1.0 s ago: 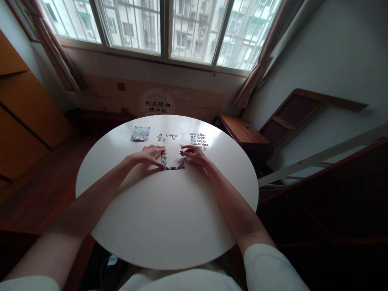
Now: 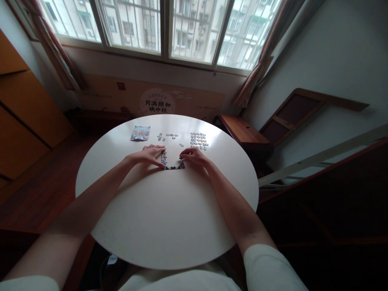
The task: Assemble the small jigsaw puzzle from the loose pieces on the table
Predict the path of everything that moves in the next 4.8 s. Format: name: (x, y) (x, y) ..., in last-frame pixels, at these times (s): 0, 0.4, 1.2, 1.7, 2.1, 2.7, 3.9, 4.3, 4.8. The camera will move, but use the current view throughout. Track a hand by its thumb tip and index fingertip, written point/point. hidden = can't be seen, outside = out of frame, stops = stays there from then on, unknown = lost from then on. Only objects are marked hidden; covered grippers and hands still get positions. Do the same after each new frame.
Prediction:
right hand: (180, 156)/(180, 156) (180, 157)/(179, 158) (180, 159)/(181, 157) (187, 149)/(188, 154) (186, 150)/(188, 156) stops

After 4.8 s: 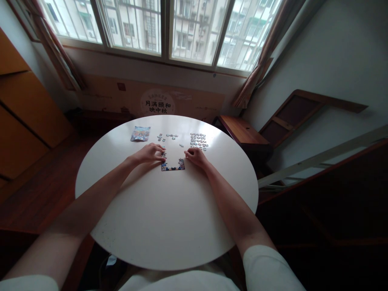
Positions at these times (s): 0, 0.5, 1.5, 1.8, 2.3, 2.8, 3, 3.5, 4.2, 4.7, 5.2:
small jigsaw piece: (161, 135) (161, 135) (161, 135) (161, 135) (161, 135) (161, 135) (161, 135) (161, 135) (160, 134) (164, 137) (168, 141)
left hand: (166, 161)/(166, 155) (166, 161)/(165, 158) (166, 156)/(164, 157) (166, 156)/(164, 156) (166, 157)/(163, 157) (166, 156)/(164, 156) (166, 156)/(165, 156) (165, 152)/(166, 148) (161, 137)/(163, 136) (162, 142)/(164, 144) (167, 145)/(167, 147)

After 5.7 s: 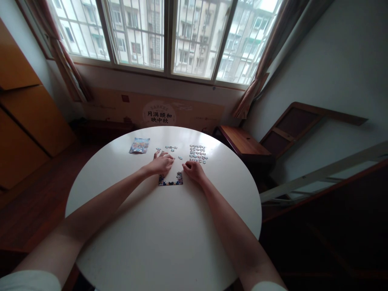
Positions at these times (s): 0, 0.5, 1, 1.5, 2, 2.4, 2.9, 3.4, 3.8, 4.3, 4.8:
small jigsaw piece: (173, 159) (176, 161) (175, 165) (177, 166) stops
left hand: (171, 165)/(174, 165) (168, 166)/(177, 163) (159, 165)/(163, 163) (160, 171)/(162, 160) (162, 173)/(162, 162) (162, 173)/(161, 162) (162, 173)/(162, 163) (161, 172)/(162, 164) (161, 170)/(161, 165) (162, 170)/(161, 167) (162, 170)/(161, 169)
right hand: (183, 165)/(185, 170) (184, 165)/(176, 162) (180, 166)/(174, 165) (182, 165)/(177, 163) (183, 165)/(178, 162) (182, 166)/(178, 165) stops

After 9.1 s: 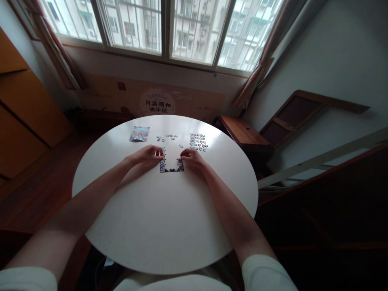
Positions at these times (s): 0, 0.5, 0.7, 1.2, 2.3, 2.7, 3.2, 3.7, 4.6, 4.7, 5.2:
left hand: (163, 159)/(161, 159) (163, 159)/(161, 159) (163, 158)/(160, 159) (161, 151)/(151, 154) (158, 146)/(148, 154) (155, 147)/(149, 154) (155, 147)/(148, 152) (159, 147)/(150, 155) (163, 151)/(153, 161) stops
right hand: (182, 158)/(180, 157) (185, 154)/(184, 154) (186, 153)/(185, 153) (184, 148)/(187, 157) (193, 144)/(189, 153) (194, 145)/(189, 156) (195, 148)/(189, 155) (192, 147)/(188, 148) (190, 151)/(191, 144) (189, 151)/(190, 144) (187, 152)/(187, 146)

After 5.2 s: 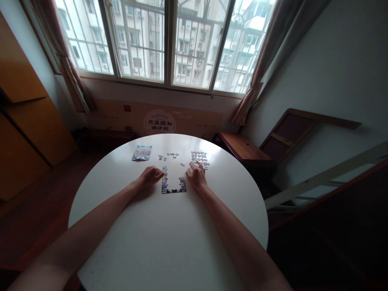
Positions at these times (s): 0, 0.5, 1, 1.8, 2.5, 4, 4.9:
small jigsaw piece: (173, 154) (173, 154) (173, 154) (172, 155) (177, 166) (181, 170) (181, 175)
right hand: (189, 171)/(189, 164) (176, 166)/(176, 160) (169, 162)/(173, 162) (172, 163)/(171, 159) (179, 169)/(176, 169) (182, 169)/(181, 168) (182, 172)/(181, 172)

